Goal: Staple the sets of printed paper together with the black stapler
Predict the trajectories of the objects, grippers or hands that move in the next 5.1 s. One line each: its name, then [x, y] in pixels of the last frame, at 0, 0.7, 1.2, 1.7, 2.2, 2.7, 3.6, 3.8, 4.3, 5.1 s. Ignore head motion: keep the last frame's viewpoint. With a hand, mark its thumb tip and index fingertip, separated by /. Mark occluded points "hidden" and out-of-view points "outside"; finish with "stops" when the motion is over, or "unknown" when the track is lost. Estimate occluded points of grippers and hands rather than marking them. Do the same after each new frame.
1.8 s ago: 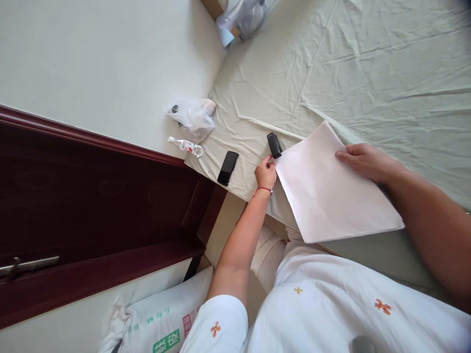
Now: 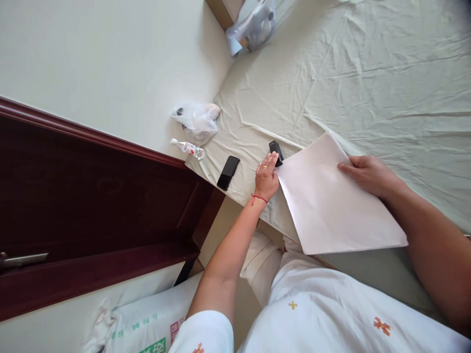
stack of white printed paper sheets: [337, 200] [340, 199] [346, 210] [311, 210] [312, 206] [288, 190] [292, 187] [293, 186] stops
left hand: [273, 173]/[280, 154] [267, 175]/[280, 158] [265, 178]/[263, 164] [283, 220]/[283, 213] [283, 216]/[289, 212] [267, 207]/[274, 203] [271, 202]/[269, 209] [272, 202]/[270, 209] [276, 199]/[274, 207] [274, 198]/[274, 205]
right hand: [339, 168]/[337, 175] [342, 168]/[338, 174] [344, 174]/[344, 179] [328, 188]/[323, 187] [330, 186]/[325, 183] [324, 191]/[324, 192] [329, 185]/[331, 186] [328, 186]/[332, 187] [340, 179]/[338, 181] [336, 182]/[335, 181]

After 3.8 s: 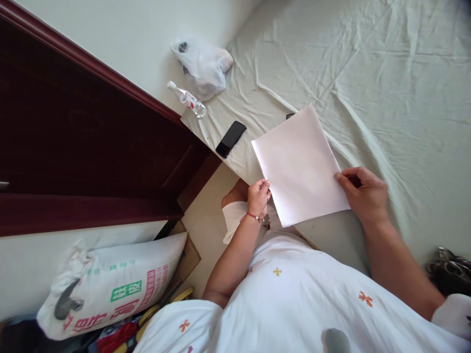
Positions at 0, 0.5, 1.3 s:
right hand: [337, 175]/[339, 177] [351, 170]/[347, 173] [345, 172]/[343, 172]

